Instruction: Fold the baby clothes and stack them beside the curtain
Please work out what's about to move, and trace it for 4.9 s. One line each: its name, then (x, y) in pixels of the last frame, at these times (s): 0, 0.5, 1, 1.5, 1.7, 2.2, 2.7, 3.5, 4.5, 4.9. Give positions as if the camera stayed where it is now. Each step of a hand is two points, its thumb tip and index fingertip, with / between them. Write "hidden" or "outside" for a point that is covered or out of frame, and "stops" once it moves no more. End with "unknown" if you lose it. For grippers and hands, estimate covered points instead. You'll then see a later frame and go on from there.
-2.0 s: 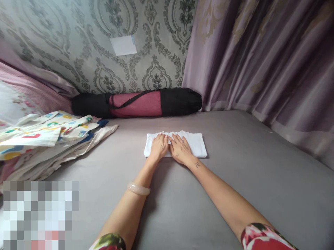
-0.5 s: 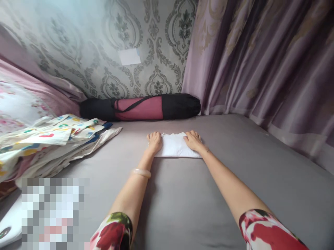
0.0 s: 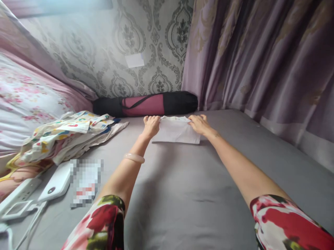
white baby garment: (176, 131) (174, 150) (175, 156) stops
left hand: (158, 123)/(160, 120) (152, 156)/(160, 156) (149, 168)/(160, 165) (172, 153)/(173, 147) (172, 154)/(170, 146) (172, 152)/(171, 145) (173, 152)/(173, 145) (174, 156)/(172, 147) (161, 151)/(159, 145) (155, 151)/(154, 145)
right hand: (189, 122)/(187, 121) (198, 156)/(188, 157) (202, 167)/(192, 168) (175, 153)/(172, 145) (175, 154)/(173, 145) (176, 152)/(174, 144) (176, 152)/(174, 143) (183, 151)/(182, 143) (187, 150)/(187, 143) (191, 153)/(191, 144)

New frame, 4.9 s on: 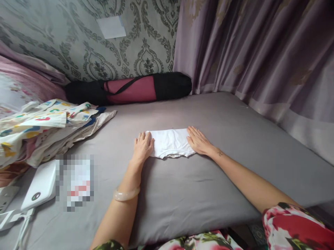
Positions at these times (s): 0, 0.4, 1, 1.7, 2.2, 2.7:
left hand: (152, 140)/(150, 134) (149, 139)/(149, 133) (145, 139)/(145, 134) (137, 136)/(140, 133) (134, 136)/(137, 133) (144, 135)/(147, 131)
right hand: (188, 138)/(188, 130) (176, 137)/(177, 129) (167, 139)/(167, 131) (158, 140)/(160, 132) (145, 141)/(148, 131) (151, 140)/(151, 132)

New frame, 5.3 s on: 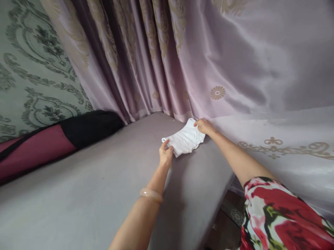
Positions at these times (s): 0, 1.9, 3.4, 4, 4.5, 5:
white baby garment: (185, 139) (161, 157) stops
baby shirt with colorful letters: hidden hidden hidden outside (17, 195) (38, 192)
left hand: (172, 147)/(169, 140) (96, 218)/(106, 210) unknown

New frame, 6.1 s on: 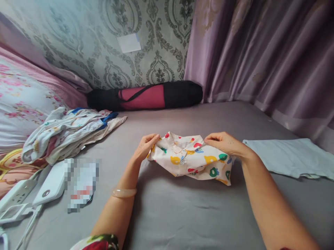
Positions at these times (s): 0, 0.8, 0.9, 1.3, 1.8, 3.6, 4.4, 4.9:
baby shirt with colorful letters: (188, 158) (183, 160) (183, 158) (182, 155) (180, 137) (178, 121) (178, 119) (180, 80)
left hand: (160, 136)/(160, 142) (163, 143)/(162, 144) (161, 142)/(161, 143) (156, 134)/(157, 134) (124, 103)/(131, 100) unknown
right hand: (205, 142)/(204, 145) (196, 147)/(196, 151) (197, 145)/(196, 147) (200, 135)/(198, 135) (208, 105)/(201, 102) (231, 46)/(222, 53) (234, 19)/(226, 35) unknown

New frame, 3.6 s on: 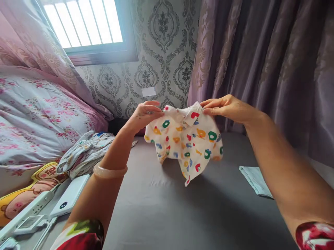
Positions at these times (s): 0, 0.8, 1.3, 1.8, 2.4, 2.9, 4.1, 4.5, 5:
baby shirt with colorful letters: (184, 141) (183, 141) (189, 129) (200, 243) (180, 207) (180, 194) (180, 183) stops
right hand: (205, 110)/(203, 110) (207, 99)/(206, 101) (247, 88)/(235, 83) (254, 98)/(238, 93) (194, 154)/(193, 156) (191, 151)/(190, 152) (186, 145)/(187, 146) (186, 145)/(187, 146) (199, 142)/(204, 151)

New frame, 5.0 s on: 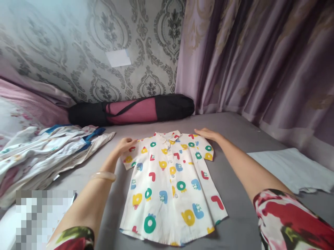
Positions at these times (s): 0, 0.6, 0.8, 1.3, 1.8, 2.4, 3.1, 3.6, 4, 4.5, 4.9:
left hand: (139, 140)/(134, 146) (134, 144)/(130, 144) (131, 145)/(127, 147) (149, 138)/(148, 141) (149, 138)/(153, 135) (139, 156)/(137, 151) (132, 198)/(127, 207) (123, 199)/(119, 205) (128, 173)/(123, 173) (131, 157)/(130, 159) (122, 157)/(121, 157)
right hand: (192, 128)/(198, 139) (195, 139)/(197, 138) (194, 135)/(200, 135) (204, 140)/(205, 140) (186, 135)/(186, 134) (194, 150)/(191, 149) (213, 192)/(218, 197) (216, 193)/(219, 195) (212, 160)/(218, 167) (209, 155)/(209, 155) (214, 152)/(213, 150)

